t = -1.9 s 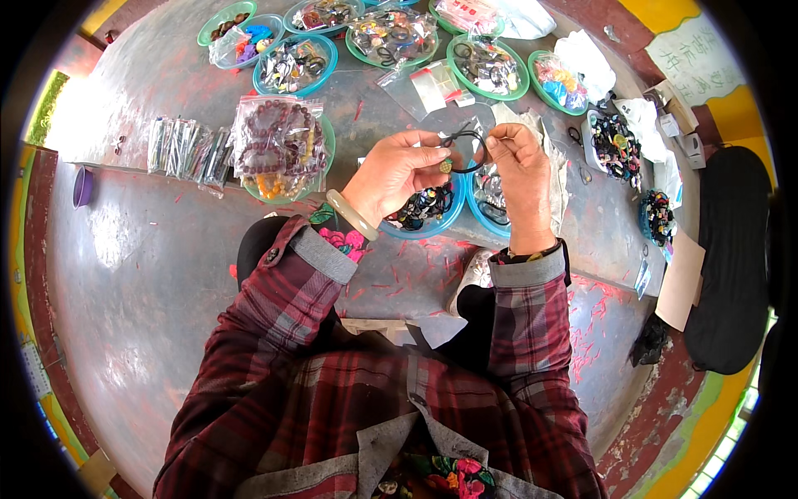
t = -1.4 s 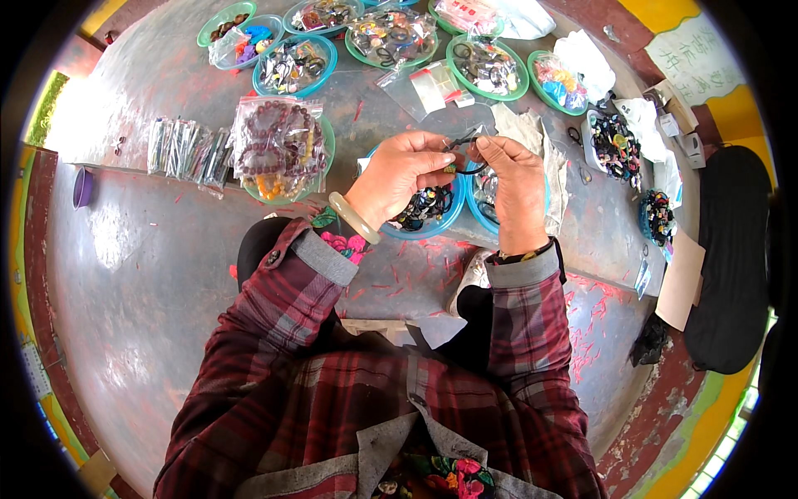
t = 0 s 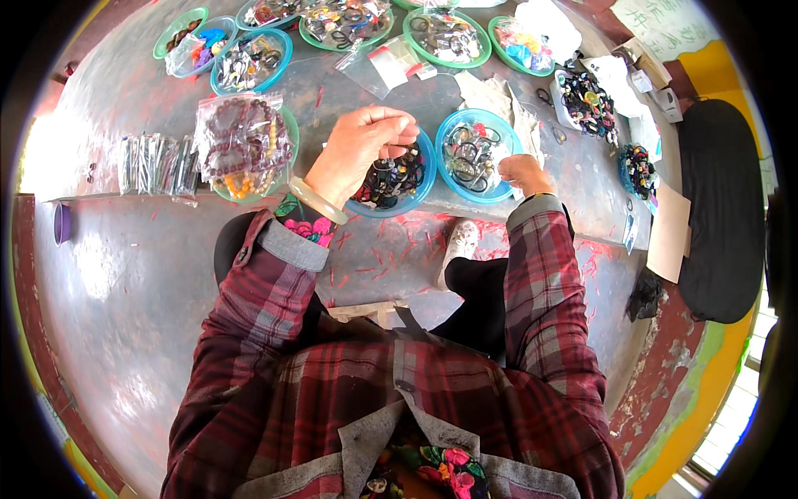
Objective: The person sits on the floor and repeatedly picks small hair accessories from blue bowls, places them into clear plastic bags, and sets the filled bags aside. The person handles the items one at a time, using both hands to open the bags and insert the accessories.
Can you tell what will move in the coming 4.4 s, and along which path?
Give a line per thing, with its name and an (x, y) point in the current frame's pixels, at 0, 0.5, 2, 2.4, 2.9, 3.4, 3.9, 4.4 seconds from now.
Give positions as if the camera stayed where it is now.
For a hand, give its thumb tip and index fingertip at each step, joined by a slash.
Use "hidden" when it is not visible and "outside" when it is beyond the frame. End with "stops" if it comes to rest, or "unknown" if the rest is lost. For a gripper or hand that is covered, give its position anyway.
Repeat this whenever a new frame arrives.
small clear bag with red strip: hidden hidden hidden hidden hidden (356, 152) (403, 136) (397, 97)
left hand: (401, 119)/(409, 120) (259, 59)/(275, 61) (264, 71)/(278, 76) (274, 72)/(289, 75) (277, 72)/(292, 74) (291, 74)/(304, 77) (401, 150)/(399, 145) (384, 93)/(393, 94)
right hand: (500, 165)/(499, 165) (471, 110)/(474, 121) (346, 184)/(353, 186) (349, 184)/(351, 182) (354, 181)/(354, 181) (366, 154)/(366, 154) (417, 135)/(408, 131) (420, 120)/(412, 116)

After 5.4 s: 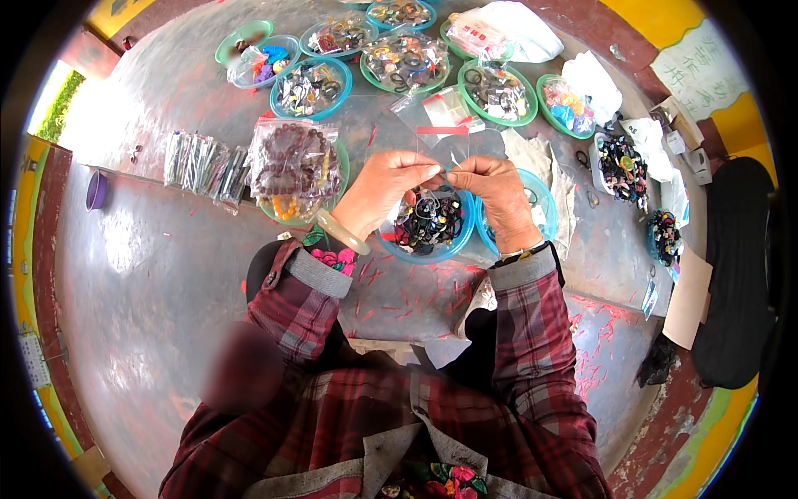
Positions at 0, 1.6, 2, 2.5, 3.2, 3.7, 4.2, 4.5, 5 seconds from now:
small clear bag with red strip: (443, 155) (433, 177) (431, 180) (448, 160) (447, 158) (445, 160) (453, 135) (464, 140) (461, 146)
right hand: (452, 177)/(452, 178) (446, 180)/(444, 178) (443, 184)/(446, 183) (456, 171)/(464, 169) (456, 165)/(454, 159) (445, 182)/(443, 172) (451, 176)/(457, 173) (451, 177)/(460, 174) (462, 161)/(459, 158)

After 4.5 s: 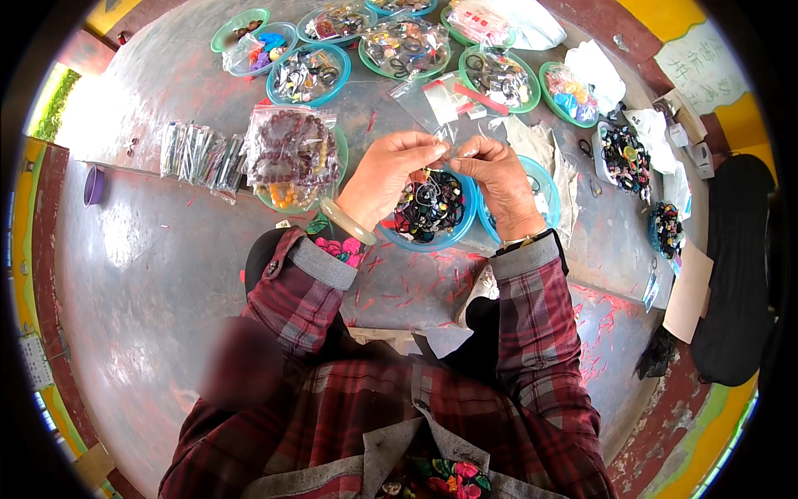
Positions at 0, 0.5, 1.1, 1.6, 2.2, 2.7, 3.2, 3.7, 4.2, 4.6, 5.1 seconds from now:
small clear bag with red strip: (466, 125) (463, 131) (466, 141) (457, 141) (439, 136) (451, 145) (443, 155) (439, 162) (438, 167) (444, 151) (447, 142)
left hand: (436, 147)/(444, 147) (437, 156)/(438, 155) (440, 150)/(446, 146) (437, 151)/(438, 149) (420, 140)/(418, 136) (434, 167)/(442, 160) (439, 154)/(428, 132) (433, 156)/(429, 158) (432, 151)/(436, 157) (434, 138)/(441, 144) (433, 153)/(437, 145)
right hand: (454, 163)/(462, 159) (465, 146)/(461, 143) (456, 158)/(460, 154) (453, 160)/(453, 148) (493, 129)/(456, 131) (471, 146)/(453, 153) (466, 157)/(460, 159) (466, 153)/(461, 155) (467, 185)/(457, 166) (462, 156)/(464, 149) (489, 137)/(488, 129)

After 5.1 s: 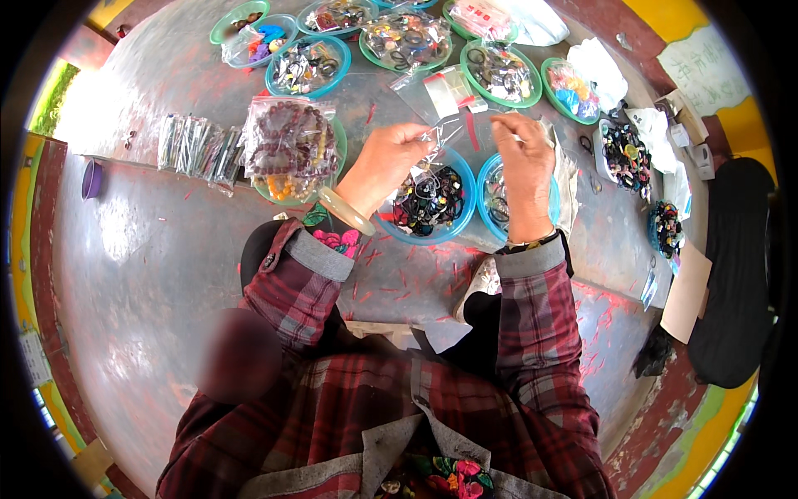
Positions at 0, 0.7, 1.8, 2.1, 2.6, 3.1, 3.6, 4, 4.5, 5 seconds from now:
small clear bag with red strip: (448, 135) (446, 149) (452, 161) (460, 155) (458, 156) (452, 151) (451, 151) (449, 153) (429, 139) (441, 149)
left hand: (434, 145)/(437, 138) (447, 152)/(453, 138) (442, 153)/(448, 151) (438, 148)/(450, 143) (444, 146)/(457, 143) (439, 142)/(451, 143) (441, 140)/(456, 140) (440, 139)/(455, 136) (419, 124)/(433, 119) (446, 148)/(445, 137)
right hand: (490, 130)/(490, 123) (469, 152)/(459, 152) (491, 154)/(475, 158) (486, 155)/(469, 157) (491, 147)/(464, 154) (499, 141)/(462, 147) (503, 140)/(460, 148) (504, 142)/(456, 149) (481, 150)/(471, 140) (456, 168)/(455, 162)

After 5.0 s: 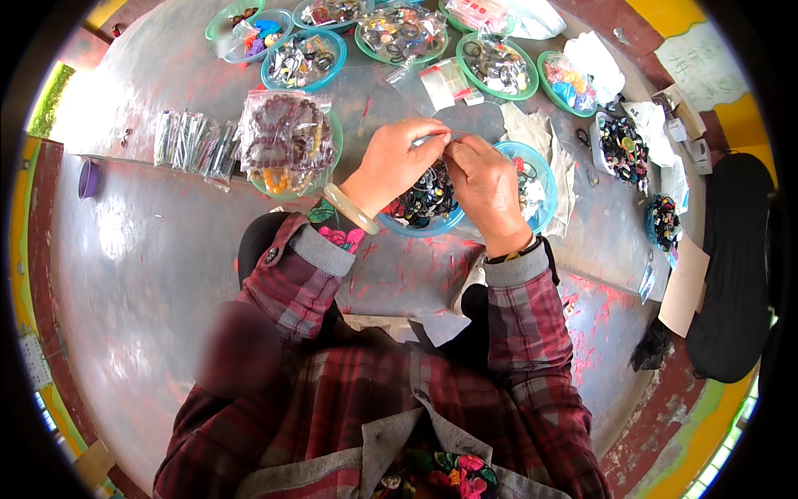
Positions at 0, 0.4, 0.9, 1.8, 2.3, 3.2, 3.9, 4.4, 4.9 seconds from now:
small clear bag with red strip: (438, 140) (438, 137) (429, 107) (406, 89) (409, 92) (446, 143) (439, 156) (445, 157) (446, 161)
pale hair tie with purple bead: hidden hidden hidden hidden (453, 187) (473, 124) (459, 145) stops
left hand: (442, 139)/(442, 128) (437, 131)/(437, 127) (414, 107)/(415, 101) (400, 90)/(393, 86) (402, 91)/(397, 90) (434, 144)/(429, 146) (435, 152)/(435, 148) (437, 153)/(436, 154) (439, 148)/(441, 152)
right hand: (452, 159)/(452, 153) (446, 160)/(438, 152) (489, 131)/(486, 122) (433, 209)/(432, 209) (458, 180)/(459, 181) (511, 127)/(496, 125) (471, 147)/(468, 144) (464, 142)/(463, 140) (472, 138)/(471, 122)

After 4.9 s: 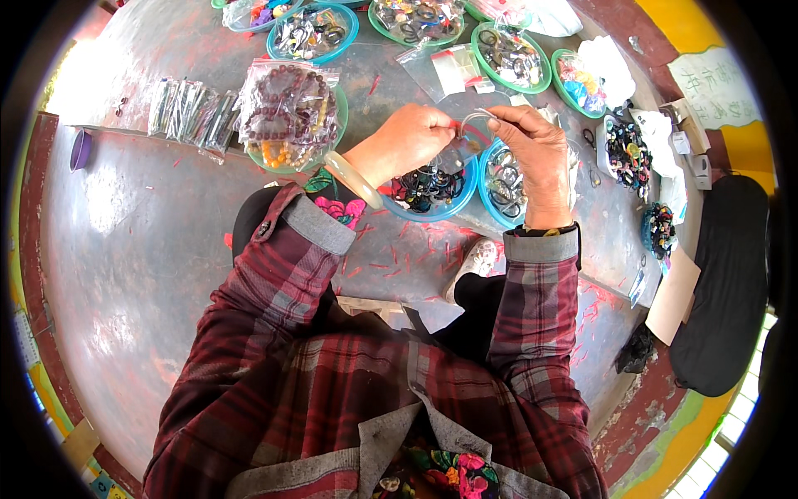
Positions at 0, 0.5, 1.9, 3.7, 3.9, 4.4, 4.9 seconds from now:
small clear bag with red strip: (459, 146) (456, 135) (451, 150) (458, 131) (453, 145) (453, 148) (459, 122)
pale hair tie with purple bead: (475, 130) (478, 127) (452, 153) (458, 136) (455, 148) (453, 150) (455, 130)
left hand: (453, 133)/(454, 137) (452, 119)/(462, 123) (456, 130)/(464, 133) (452, 111)/(464, 117) (455, 127)/(462, 129) (459, 123)/(470, 130) (451, 105)/(466, 111)
right hand: (490, 125)/(490, 109) (499, 126)/(498, 115) (473, 147)/(472, 129) (484, 138)/(484, 124) (482, 138)/(482, 128) (487, 145)/(481, 137) (479, 127)/(481, 112)

